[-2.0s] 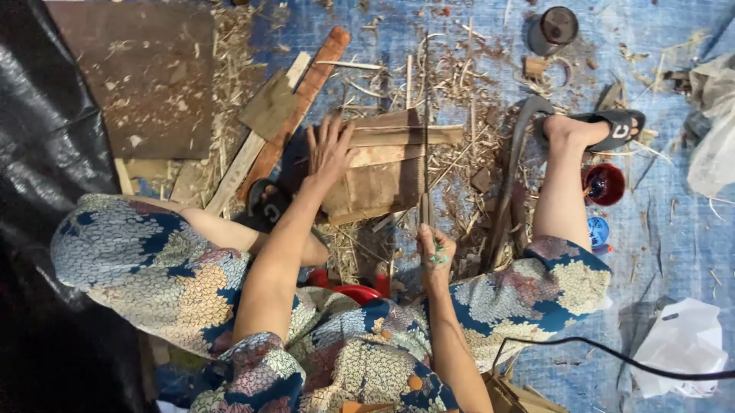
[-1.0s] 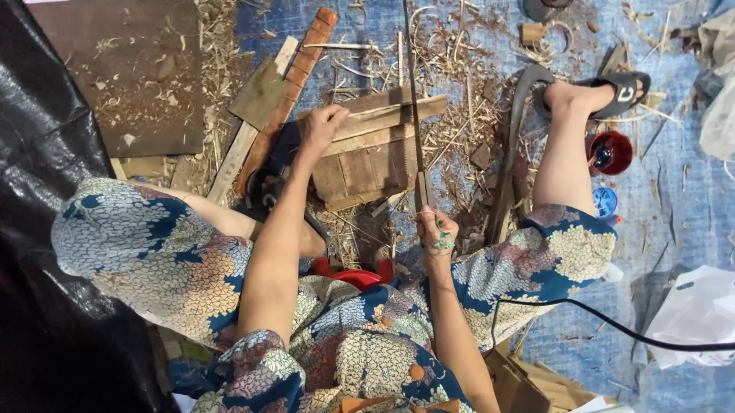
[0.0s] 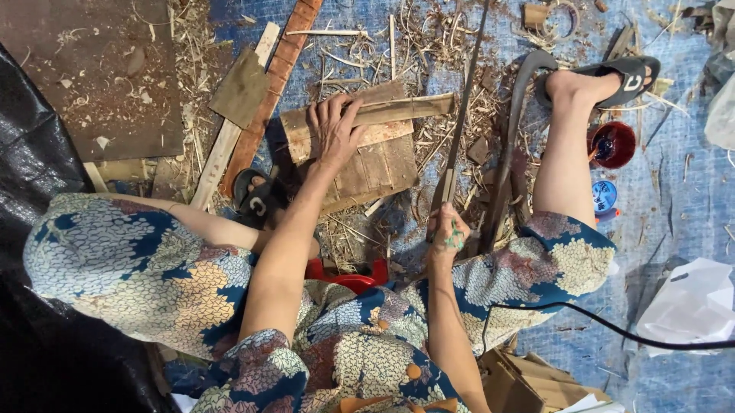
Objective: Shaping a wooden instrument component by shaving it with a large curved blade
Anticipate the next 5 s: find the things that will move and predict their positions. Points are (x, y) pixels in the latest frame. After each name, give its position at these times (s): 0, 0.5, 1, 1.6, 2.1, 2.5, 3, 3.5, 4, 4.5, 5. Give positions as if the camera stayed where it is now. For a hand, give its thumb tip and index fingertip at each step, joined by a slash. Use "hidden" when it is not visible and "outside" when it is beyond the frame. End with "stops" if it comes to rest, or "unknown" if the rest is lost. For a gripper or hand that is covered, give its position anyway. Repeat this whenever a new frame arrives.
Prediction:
hand saw: (461, 124) (434, 123) (431, 116) (434, 128) stops
large curved blade with wooden handle: (506, 149) (506, 149) (506, 149) (506, 149) (506, 149) (508, 159) (519, 154) (452, 124) (420, 140) (381, 176) (412, 181)
long pale notched wooden strip: (230, 131) (230, 131) (230, 131) (230, 131) (229, 104) (213, 77) (246, 101) (326, 236) (220, 184) (182, 86) (144, 91)
left hand: (366, 124)/(361, 100) (329, 97)/(321, 81) (235, 152)/(205, 146) (184, 102)/(169, 95) (231, 170)/(210, 159) (219, 97)/(220, 94) (227, 71)/(247, 84) (250, 188)/(267, 162) (222, 153)/(227, 114) (167, 49)/(151, 3) outside
right hand: (451, 203)/(434, 216) (427, 185)/(424, 202) (416, 186)/(416, 185) (412, 181)/(414, 181) (474, 173)/(479, 167) (495, 170)/(514, 161) (493, 155)/(496, 161) (428, 149)/(436, 146) (410, 163)/(418, 164) (386, 186)/(395, 184) (425, 189)/(425, 193)

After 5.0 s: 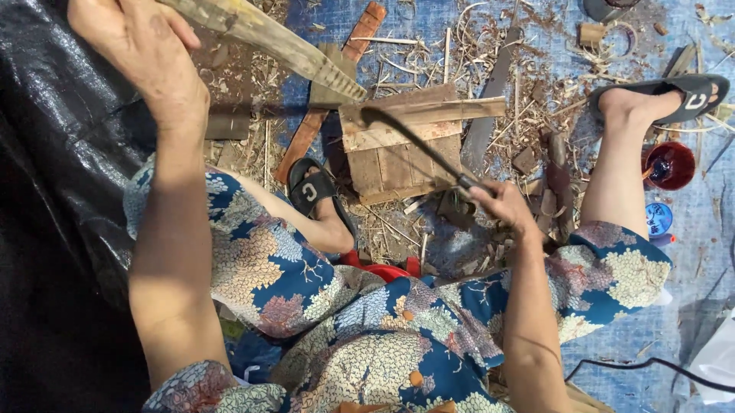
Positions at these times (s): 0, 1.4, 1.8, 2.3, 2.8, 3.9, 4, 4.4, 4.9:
large curved blade with wooden handle: (459, 178) (412, 172) (433, 191) (421, 183) (457, 191) (418, 181) (423, 182) (422, 180) (442, 184)
long pale notched wooden strip: (270, 37) (336, 31) (354, 34) (366, 28) (360, 34) (370, 36) stops
right hand: (471, 193)/(471, 199) (411, 209)/(415, 175) (429, 228)/(437, 193) (420, 220)/(426, 182) (442, 235)/(457, 195) (419, 216)/(423, 179) (426, 215)/(431, 175) (422, 212)/(428, 173) (436, 223)/(452, 187)

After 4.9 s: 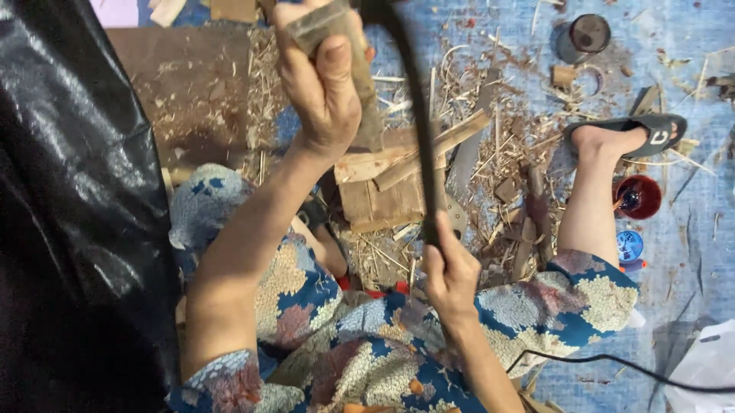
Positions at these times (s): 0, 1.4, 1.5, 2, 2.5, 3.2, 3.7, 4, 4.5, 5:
large curved blade with wooden handle: (430, 212) (429, 213) (409, 207) (409, 213) (402, 214) (397, 212) (402, 208) (400, 211) (413, 217) (410, 225)
long pale notched wooden strip: (362, 86) (373, 86) (373, 88) (366, 80) (353, 83) (345, 80) (342, 82) (344, 83) (345, 81) (312, 82)
left hand: (334, 44)/(336, 11) (353, 49)/outside (347, 50)/outside (334, 47)/outside (307, 45)/(276, 1) (295, 43)/(271, 3) (285, 42)/(263, 2) (285, 44)/(276, 11) (297, 33)/(308, 10) (232, 35)/outside
right hand: (425, 247)/(439, 214) (426, 249)/(435, 212) (413, 235)/(416, 197) (407, 246)/(418, 212) (403, 245)/(410, 209) (400, 244)/(405, 207) (404, 240)/(409, 203) (405, 242)/(407, 208) (413, 243)/(423, 207) (408, 256)/(417, 217)

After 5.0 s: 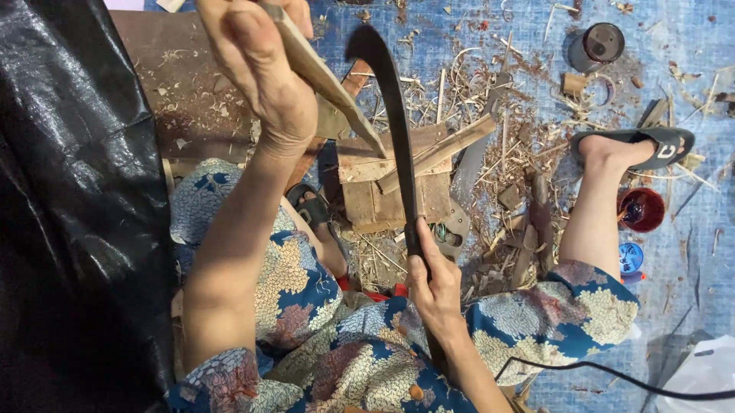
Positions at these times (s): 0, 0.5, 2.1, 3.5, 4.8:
large curved blade with wooden handle: (412, 227) (402, 225) (403, 219) (405, 210) (410, 217)
long pale notched wooden strip: (325, 83) (340, 83) (320, 96) hidden (352, 86)
left hand: (244, 30)/outside (277, 62)/(315, 38) (226, 74)/(259, 33) unknown
right hand: (409, 258)/(420, 219) (402, 259)/(409, 221) (404, 246)/(409, 212) (404, 237)/(411, 203) (410, 246)/(419, 211)

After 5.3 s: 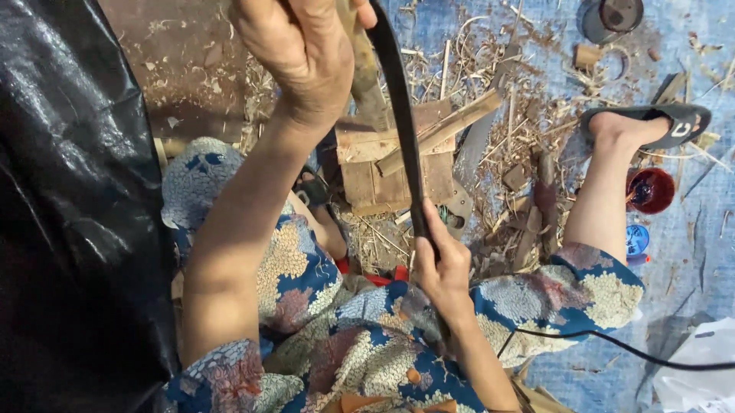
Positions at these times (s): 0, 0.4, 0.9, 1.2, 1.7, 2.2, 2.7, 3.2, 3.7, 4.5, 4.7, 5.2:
large curved blade with wooden handle: (418, 209) (416, 196) (429, 206) (426, 206) (428, 286) (428, 286) (428, 286) (428, 286) (414, 171) (658, 148) (586, 147) (607, 83)
long pale notched wooden strip: (365, 76) (368, 82) (371, 88) (394, 126) (410, 150) (411, 113) (451, 96) (412, 106) (355, 133) (345, 110) (350, 107) (369, 110)
right hand: (414, 238)/(425, 198) (418, 220)/(425, 180) (429, 235)/(438, 205) (429, 219)/(433, 195) (446, 152)/(447, 175) (409, 162)/(398, 165) (451, 141)/(437, 119) (447, 147)/(426, 138) (411, 179)/(423, 161) (558, 90)/(581, 62) (526, 119)/(547, 93) (536, 91)/(555, 78)

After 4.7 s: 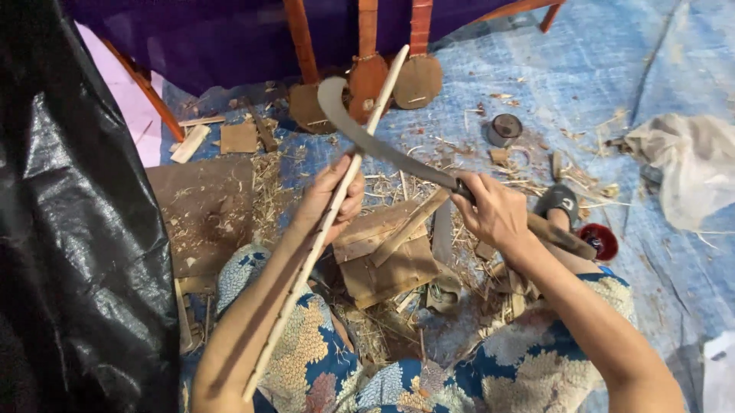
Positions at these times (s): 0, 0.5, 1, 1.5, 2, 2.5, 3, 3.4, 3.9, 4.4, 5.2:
large curved blade with wooden handle: (457, 185) (466, 156) (486, 140) (467, 165) (490, 142) (456, 183) (467, 163) (490, 139) (511, 124) (504, 134) (482, 147)
long pale notched wooden strip: (330, 215) (343, 213) (336, 211) (332, 217) (342, 225) (337, 222) (342, 223) (355, 221) (355, 202) (348, 208) (352, 214)
left hand: (344, 159)/(364, 146) (349, 165)/(365, 147) (348, 170)/(364, 154) (346, 170)/(358, 174) (348, 182)/(369, 176) (346, 181)/(350, 164) (348, 188)/(352, 169) (360, 193)/(367, 172) (348, 187)/(353, 159) (345, 178)/(356, 155) (347, 182)/(375, 188)
right hand: (452, 193)/(458, 175) (456, 177)/(463, 167) (476, 158)/(486, 147) (454, 187)/(461, 172) (473, 161)/(483, 151) (447, 195)/(453, 181) (456, 184)/(461, 168) (471, 164)/(481, 151) (498, 136)/(508, 135) (483, 152)/(494, 142) (466, 167)/(476, 155)

